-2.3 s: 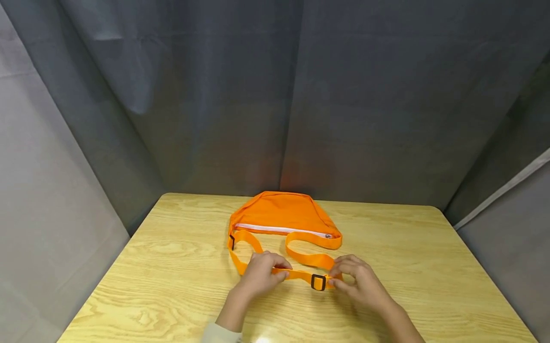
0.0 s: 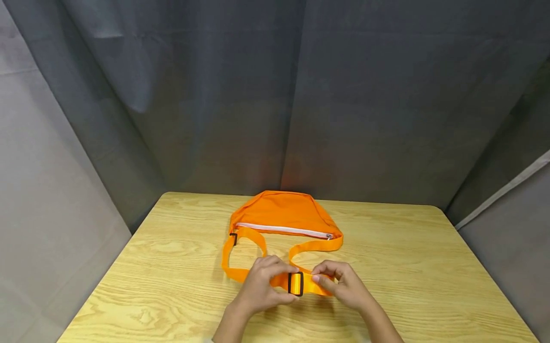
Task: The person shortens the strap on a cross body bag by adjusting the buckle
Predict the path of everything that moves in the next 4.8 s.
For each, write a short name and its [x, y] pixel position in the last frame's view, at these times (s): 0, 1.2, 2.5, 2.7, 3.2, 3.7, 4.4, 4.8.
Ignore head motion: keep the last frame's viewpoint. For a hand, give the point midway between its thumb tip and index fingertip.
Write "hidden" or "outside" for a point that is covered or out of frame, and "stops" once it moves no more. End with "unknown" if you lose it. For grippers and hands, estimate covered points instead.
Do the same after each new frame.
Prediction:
left hand: [305, 282] [302, 281] [301, 279] [299, 277] [297, 277] stops

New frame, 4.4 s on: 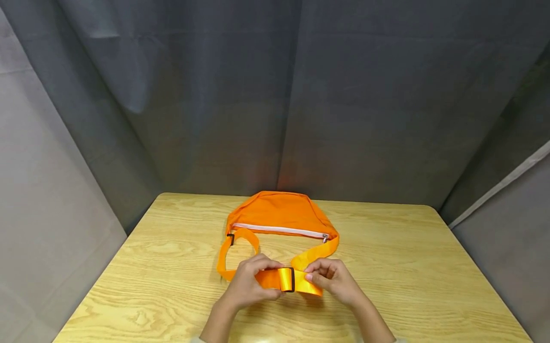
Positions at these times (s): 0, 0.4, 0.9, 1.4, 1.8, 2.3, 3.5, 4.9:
right hand: [313, 273] [307, 273] [313, 275] [310, 274] [313, 275] [311, 275] [302, 275] [303, 276]

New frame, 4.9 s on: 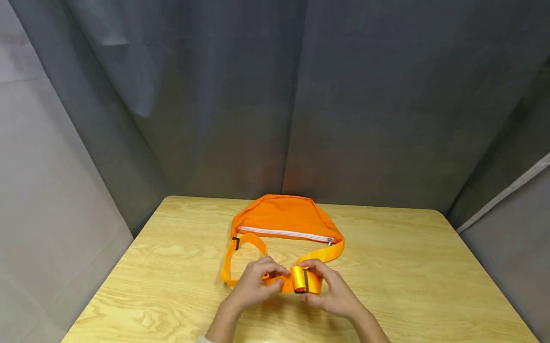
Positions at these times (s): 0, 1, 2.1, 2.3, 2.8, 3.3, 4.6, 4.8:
left hand: [294, 276] [289, 276] [293, 276] [290, 276] [287, 276] [301, 282] [302, 289] [300, 283]

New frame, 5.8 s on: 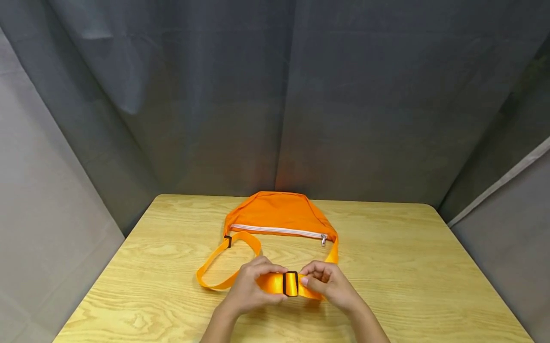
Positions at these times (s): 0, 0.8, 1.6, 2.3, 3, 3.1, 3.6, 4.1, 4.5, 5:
left hand: [295, 283] [292, 281] [294, 283] [292, 282] [294, 282] [293, 281] [294, 278] [284, 275] stops

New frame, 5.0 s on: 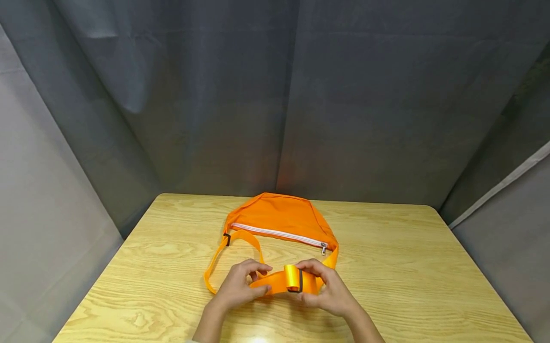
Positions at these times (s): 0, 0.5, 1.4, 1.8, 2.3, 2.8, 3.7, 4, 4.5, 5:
left hand: [280, 276] [265, 278] [276, 279] [267, 282] [282, 282] [265, 280] [288, 283] [294, 286] [289, 283] [290, 283]

